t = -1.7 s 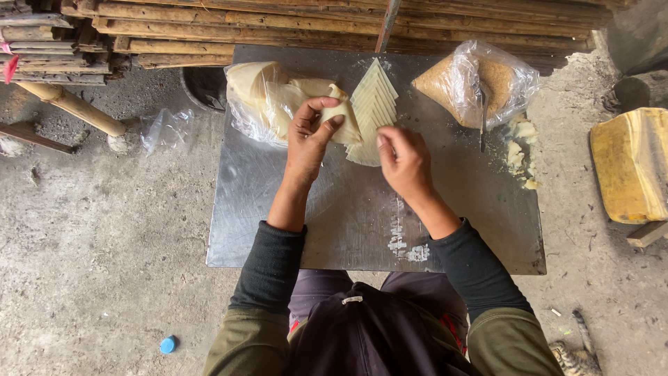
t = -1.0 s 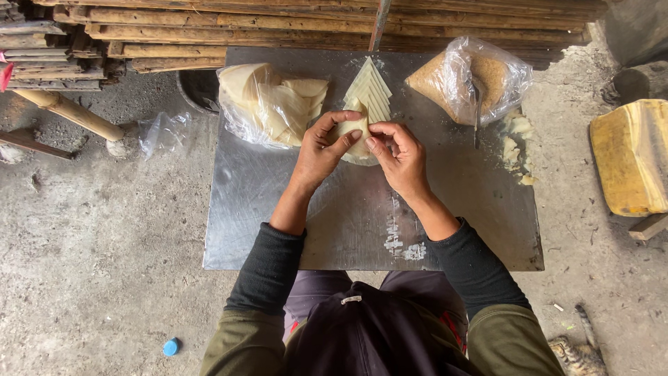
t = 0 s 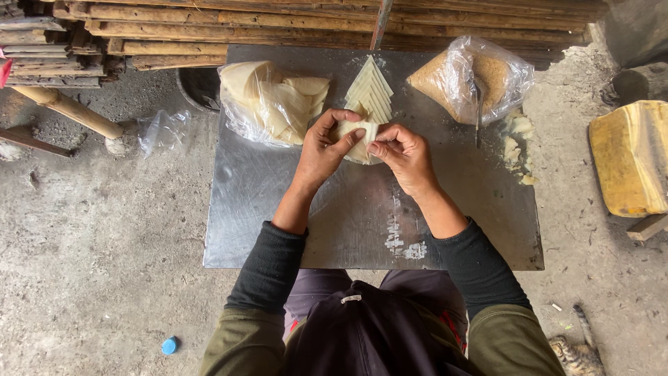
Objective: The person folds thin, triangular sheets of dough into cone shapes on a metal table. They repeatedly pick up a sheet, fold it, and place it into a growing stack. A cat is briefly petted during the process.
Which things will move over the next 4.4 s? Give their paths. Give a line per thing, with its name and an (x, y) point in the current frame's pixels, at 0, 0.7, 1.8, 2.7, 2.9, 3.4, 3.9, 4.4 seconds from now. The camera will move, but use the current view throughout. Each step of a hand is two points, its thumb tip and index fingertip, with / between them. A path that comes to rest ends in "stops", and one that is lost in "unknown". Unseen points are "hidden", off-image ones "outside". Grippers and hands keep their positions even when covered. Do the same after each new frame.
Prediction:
bunch of dough sheets: (353, 134) (352, 132) (328, 119) (352, 130) (355, 132) (353, 135) (350, 130) (322, 119)
triangular dough sheet: (371, 136) (392, 127) (361, 144) (359, 161) (359, 161) (359, 161) (359, 161) hidden
triangular dough sheet: hidden hidden hidden hidden hidden (374, 129) (391, 123) (362, 146)
left hand: (361, 134)/(357, 120) (351, 129)/(346, 116) (319, 114)/(313, 100) (357, 132)/(355, 115) (357, 132)/(357, 116) (354, 126)/(356, 116) (335, 117)/(337, 110) (307, 104)/(308, 96)
right hand: (372, 146)/(375, 145) (406, 117)/(405, 115) (355, 167)/(351, 159) (361, 148)/(371, 127) (367, 143)/(371, 127) (368, 142)/(370, 128) (406, 118)/(402, 116) (372, 142)/(372, 135)

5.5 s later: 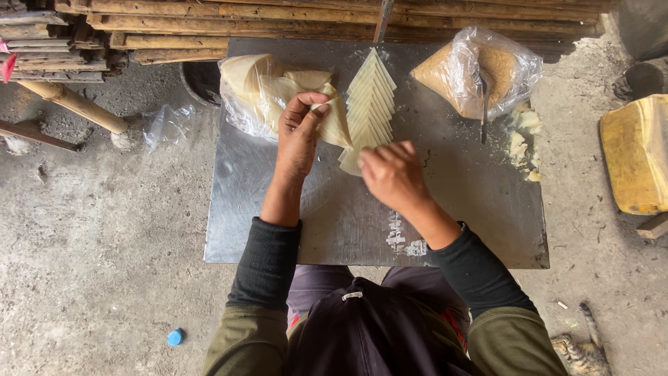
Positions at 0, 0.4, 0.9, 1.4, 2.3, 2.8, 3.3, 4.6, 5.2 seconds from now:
bunch of dough sheets: (333, 119) (360, 130) (355, 134) (356, 126) (330, 114) (330, 114) (354, 126) (359, 132) (360, 134)
triangular dough sheet: hidden hidden (371, 132) (396, 119) (362, 151) (363, 151) (366, 166) stops
left hand: (323, 107)/(323, 99) (360, 132)/(364, 111) (365, 134)/(361, 119) (346, 121)/(343, 109) (321, 104)/(315, 91) (321, 104)/(315, 91) (351, 124)/(351, 106) (368, 135)/(365, 120) (363, 133)/(362, 121)
right hand: (362, 157)/(363, 154) (371, 143)/(379, 121) (368, 147)/(377, 129) (416, 117)/(412, 115) (365, 169)/(358, 160) (361, 176)/(356, 166) (373, 137)/(377, 121) (376, 137)/(376, 130) (377, 142)/(379, 135)

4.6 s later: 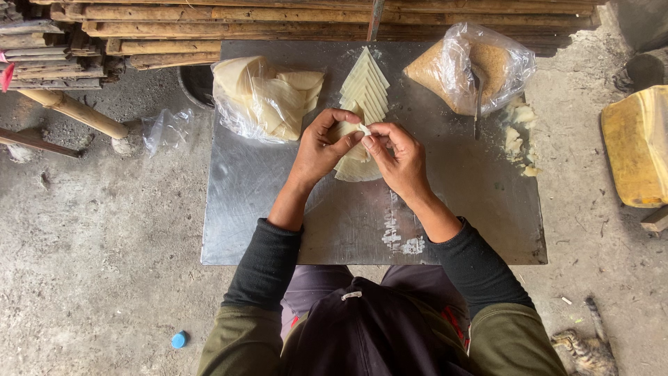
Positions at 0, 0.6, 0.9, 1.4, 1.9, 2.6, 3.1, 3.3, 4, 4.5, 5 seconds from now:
bunch of dough sheets: (350, 134) (351, 136) (349, 136) (347, 131) (313, 114) (314, 116) (338, 127) (346, 133) (349, 138) (347, 142) (336, 128)
triangular dough sheet: (364, 131) (369, 136) (373, 134) (388, 127) (358, 155) (356, 164) (355, 179) stops
triangular dough sheet: hidden hidden hidden hidden hidden hidden hidden hidden (370, 137) (364, 148) (399, 121)
left hand: (359, 137)/(356, 121) (355, 134)/(352, 122) (352, 131)/(348, 119) (341, 125)/(338, 113) (297, 104)/(293, 94) (298, 104)/(295, 95) (327, 123)/(328, 109) (344, 131)/(344, 118) (343, 133)/(344, 122) (356, 140)/(343, 127) (327, 119)/(311, 108)
right hand: (367, 138)/(367, 131) (368, 144)/(371, 136) (388, 128)/(384, 124) (397, 119)/(396, 119) (365, 160)/(361, 152) (352, 187)/(348, 179) (368, 149)/(369, 139) (351, 149)/(361, 133) (378, 133)/(376, 131) (371, 138)/(370, 136) (427, 112)/(425, 114)

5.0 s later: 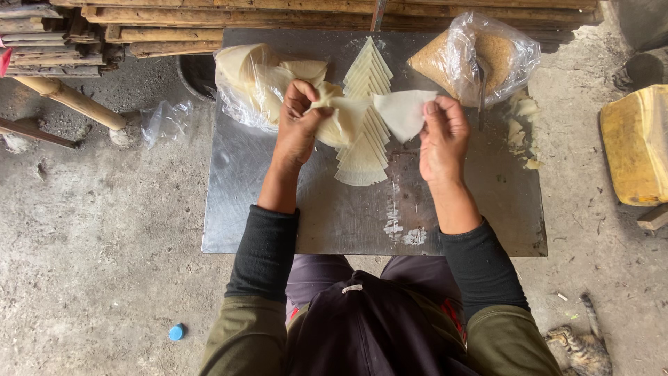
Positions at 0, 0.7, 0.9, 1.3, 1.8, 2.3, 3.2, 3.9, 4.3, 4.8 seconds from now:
bunch of dough sheets: (339, 119) (323, 111) (322, 112) (325, 113) (342, 126) (340, 126) (333, 117) (343, 122) (355, 125) (355, 129)
triangular dough sheet: (403, 113) (358, 156) (357, 158) (358, 159) (355, 175) (355, 175) hidden hidden hidden hidden
triangular dough sheet: hidden hidden hidden hidden hidden (392, 129) (355, 165) (353, 177) stops
left hand: (331, 110)/(314, 99) (312, 101)/(295, 91) (312, 103)/(294, 92) (315, 104)/(297, 92) (351, 126)/(336, 106) (340, 117)/(328, 102) (331, 107)/(318, 93) (340, 109)/(331, 96) (359, 133)/(358, 108) (361, 133)/(357, 115)
right hand: (431, 105)/(428, 107) (357, 176)/(354, 166) (352, 185)/(350, 173) (347, 188)/(347, 175) (346, 144)/(358, 122) (404, 125)/(403, 121) (355, 184)/(352, 174) (359, 170)/(364, 159) (363, 137)/(373, 116) (364, 139)/(373, 127)

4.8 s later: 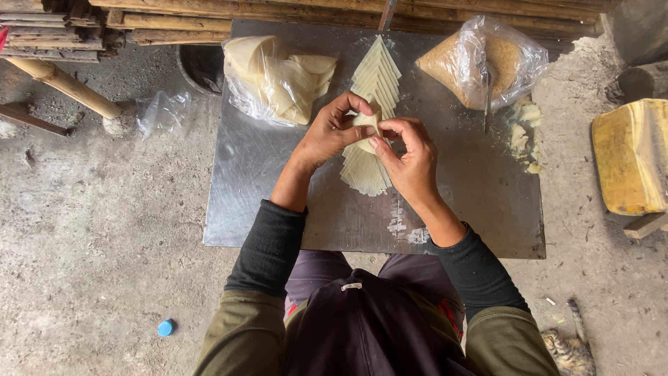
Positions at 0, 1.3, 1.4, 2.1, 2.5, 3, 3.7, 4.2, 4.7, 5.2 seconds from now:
bunch of dough sheets: (365, 127) (344, 111) (345, 112) (360, 123) (367, 127) (365, 134) (338, 107) (339, 107) (345, 109) (367, 126)
triangular dough sheet: hidden (366, 166) (366, 170) (365, 184) (365, 184) (365, 184) hidden hidden hidden hidden
triangular dough sheet: hidden hidden hidden hidden hidden hidden (369, 174) (364, 181) (363, 193) (363, 193)
left hand: (371, 132)/(367, 114) (342, 111)/(334, 95) (342, 112)/(334, 96) (359, 121)/(354, 103) (366, 135)/(370, 111) (372, 138)/(368, 117) (337, 97)/(330, 84) (339, 98)/(332, 85) (345, 102)/(338, 88) (366, 136)/(373, 109)
right hand: (374, 137)/(384, 126) (364, 189)/(361, 179) (361, 193)/(357, 183) (379, 161)/(384, 149) (372, 146)/(386, 123) (383, 139)/(385, 129) (384, 162)/(383, 159) (355, 203)/(352, 194) (353, 202)/(357, 183) (371, 146)/(385, 123)

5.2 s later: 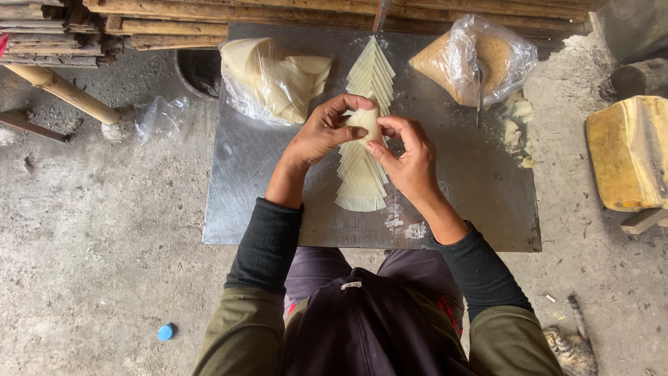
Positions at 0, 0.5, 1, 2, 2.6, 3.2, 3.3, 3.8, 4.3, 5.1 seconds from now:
bunch of dough sheets: (364, 123) (362, 128) (363, 135) (337, 106) (339, 108) (364, 119) (368, 123) (363, 129) (360, 134) (348, 118)
triangular dough sheet: hidden hidden (378, 136) (362, 181) (362, 191) (361, 202) stops
triangular dough sheet: hidden hidden hidden hidden hidden hidden hidden hidden (373, 132) (401, 143)
left hand: (363, 134)/(370, 106) (370, 131)/(366, 112) (369, 126)/(367, 113) (334, 93)/(329, 81) (336, 95)/(331, 84) (361, 116)/(361, 100) (365, 126)/(369, 106) (369, 130)/(366, 111) (369, 131)/(365, 113) (345, 109)/(335, 93)
right hand: (368, 143)/(382, 120) (370, 138)/(379, 127) (385, 129)/(383, 127) (371, 184)/(370, 175) (356, 215)/(352, 203) (381, 145)/(389, 130) (378, 136)/(388, 118) (374, 136)/(379, 125) (379, 139)/(376, 130) (417, 144)/(418, 139)

